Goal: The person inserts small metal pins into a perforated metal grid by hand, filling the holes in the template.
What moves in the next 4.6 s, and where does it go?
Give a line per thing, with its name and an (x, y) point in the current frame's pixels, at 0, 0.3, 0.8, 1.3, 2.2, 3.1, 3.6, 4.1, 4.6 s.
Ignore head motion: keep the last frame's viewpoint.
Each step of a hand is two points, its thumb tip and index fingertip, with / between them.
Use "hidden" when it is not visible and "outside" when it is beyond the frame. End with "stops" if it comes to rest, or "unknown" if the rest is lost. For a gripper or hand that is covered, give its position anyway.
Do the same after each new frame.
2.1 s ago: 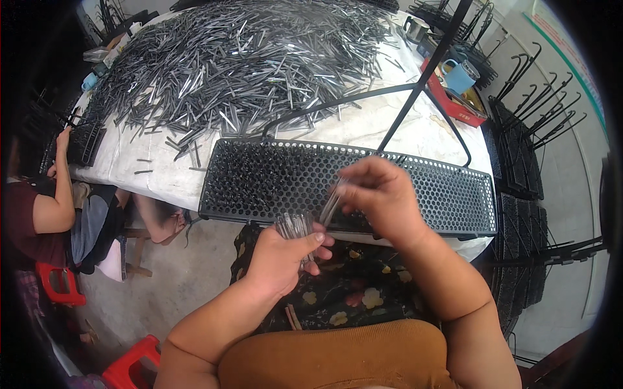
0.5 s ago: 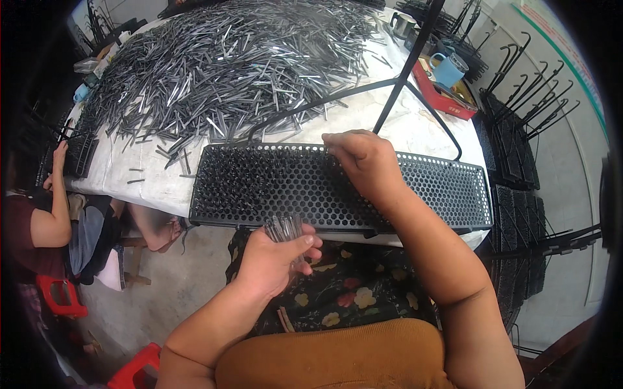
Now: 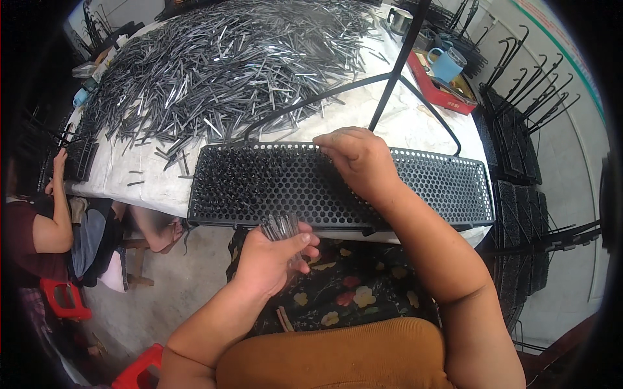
bundle of metal pins: (281, 230) (280, 231) (281, 229) (280, 227) (282, 228) (296, 235) (294, 232) (290, 234) (297, 228)
left hand: (307, 234)/(306, 228) (306, 234)/(306, 228) (307, 233)/(307, 227) (305, 231)/(307, 226) (307, 234)/(306, 228) (317, 246)/(320, 230) (313, 241)/(312, 233) stops
right hand: (328, 150)/(321, 140) (326, 149)/(322, 140) (328, 148)/(321, 141) (324, 147)/(317, 140) (332, 149)/(330, 143) (341, 148)/(335, 138) (334, 150)/(329, 141) (319, 222)/(315, 214) (347, 147)/(350, 141)

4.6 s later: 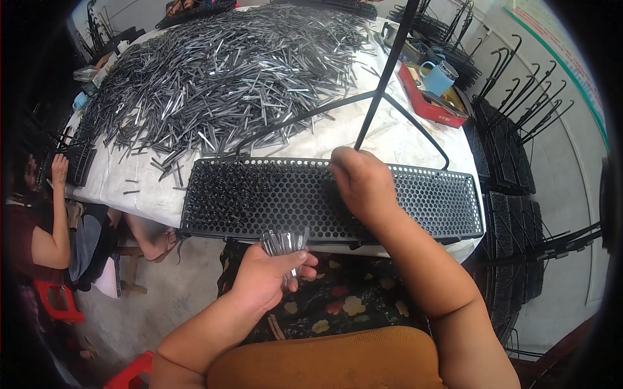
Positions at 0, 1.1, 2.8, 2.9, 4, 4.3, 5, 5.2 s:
bundle of metal pins: (286, 245) (284, 259) (281, 259) (282, 259) (286, 261) (283, 261) (266, 253) (182, 163)
left hand: (302, 253)/(302, 250) (302, 267)/(301, 259) (304, 263)/(303, 259) (304, 262)/(303, 259) (309, 268)/(313, 262) (307, 266)/(311, 261) (292, 259)/(295, 253) (202, 169)/(195, 145)
right hand: (335, 166)/(339, 160) (313, 245)/(307, 231) (360, 167)/(364, 162) (360, 167)/(364, 163) (318, 234)/(317, 218) (336, 210)/(335, 203) (362, 160)/(364, 153) (381, 169)/(382, 164)

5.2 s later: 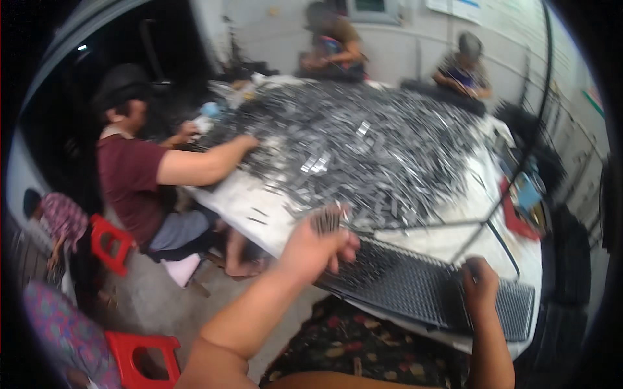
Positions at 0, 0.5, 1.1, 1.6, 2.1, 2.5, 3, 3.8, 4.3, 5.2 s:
bundle of metal pins: (327, 223) (289, 169) (260, 128) (307, 286) (384, 334) (381, 333) (393, 319) (415, 322) (419, 335) (400, 298)
left hand: (344, 234)/(339, 212) (230, 121)/(211, 105) (261, 146)/(250, 117) (330, 297)/(333, 271) (394, 349)/(395, 340) (390, 348)/(392, 340) (403, 330)/(407, 325) (425, 331)/(425, 326) (431, 340)/(428, 337) (408, 317)/(412, 315)
right hand: (466, 268)/(468, 264) (466, 264)/(467, 258) (466, 272)/(467, 266) (459, 265)/(460, 256) (456, 269)/(458, 260) (457, 269)/(459, 261) (464, 273)/(465, 260) (444, 309)/(445, 307) (463, 267)/(465, 261) (474, 273)/(477, 267)

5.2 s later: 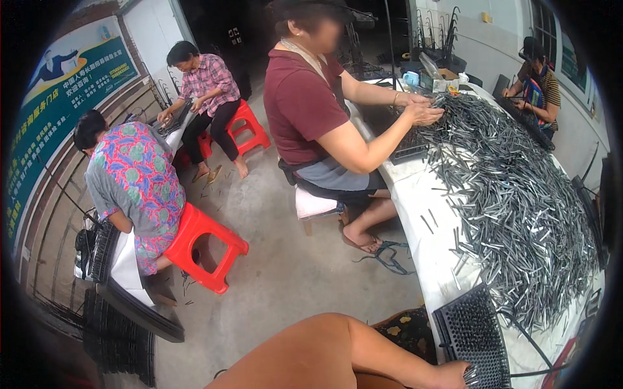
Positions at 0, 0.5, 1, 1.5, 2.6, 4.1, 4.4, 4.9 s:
bundle of metal pins: (470, 375) (432, 360) (435, 344) (436, 349) (455, 387) (456, 360) (454, 365) (455, 369)
left hand: outside (427, 374)/(430, 373) (432, 354)/(437, 350) (435, 359)/(439, 355) outside (457, 373)/(458, 372) (454, 378)/(457, 375) (452, 382)/(457, 376)

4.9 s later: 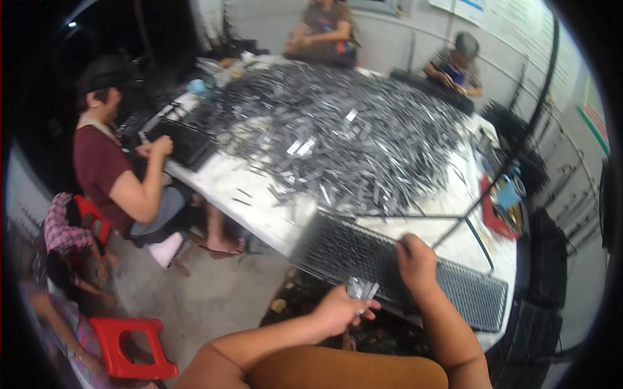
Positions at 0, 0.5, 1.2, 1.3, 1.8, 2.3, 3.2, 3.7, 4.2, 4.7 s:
right hand: (399, 245)/(402, 242) (395, 256)/(398, 252) (401, 247)/(408, 243) (400, 246)/(407, 243) (374, 296)/(376, 295) (405, 245)/(412, 240) (379, 293)/(377, 291) (381, 289)/(381, 288) (380, 292)/(383, 276) (419, 260)/(425, 258)

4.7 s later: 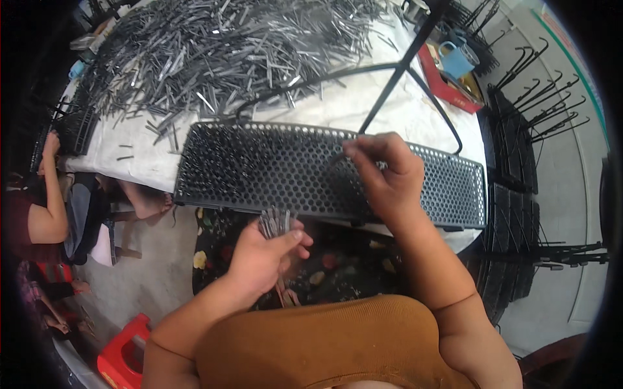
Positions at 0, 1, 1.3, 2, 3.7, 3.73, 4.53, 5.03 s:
bundle of metal pins: (276, 225) (277, 230) (264, 230) (275, 229) (277, 241) stops
left hand: (299, 232)/(298, 227) (296, 237)/(293, 230) (285, 237)/(282, 231) (294, 236)/(294, 234) (300, 249)/(302, 248) stops
right hand: (351, 152)/(359, 147) (338, 149)/(340, 146) (342, 149)/(346, 147) (330, 153)/(325, 141) (345, 186)/(343, 175) (354, 177)/(353, 168) (364, 151)/(362, 145) (362, 153)/(357, 146)

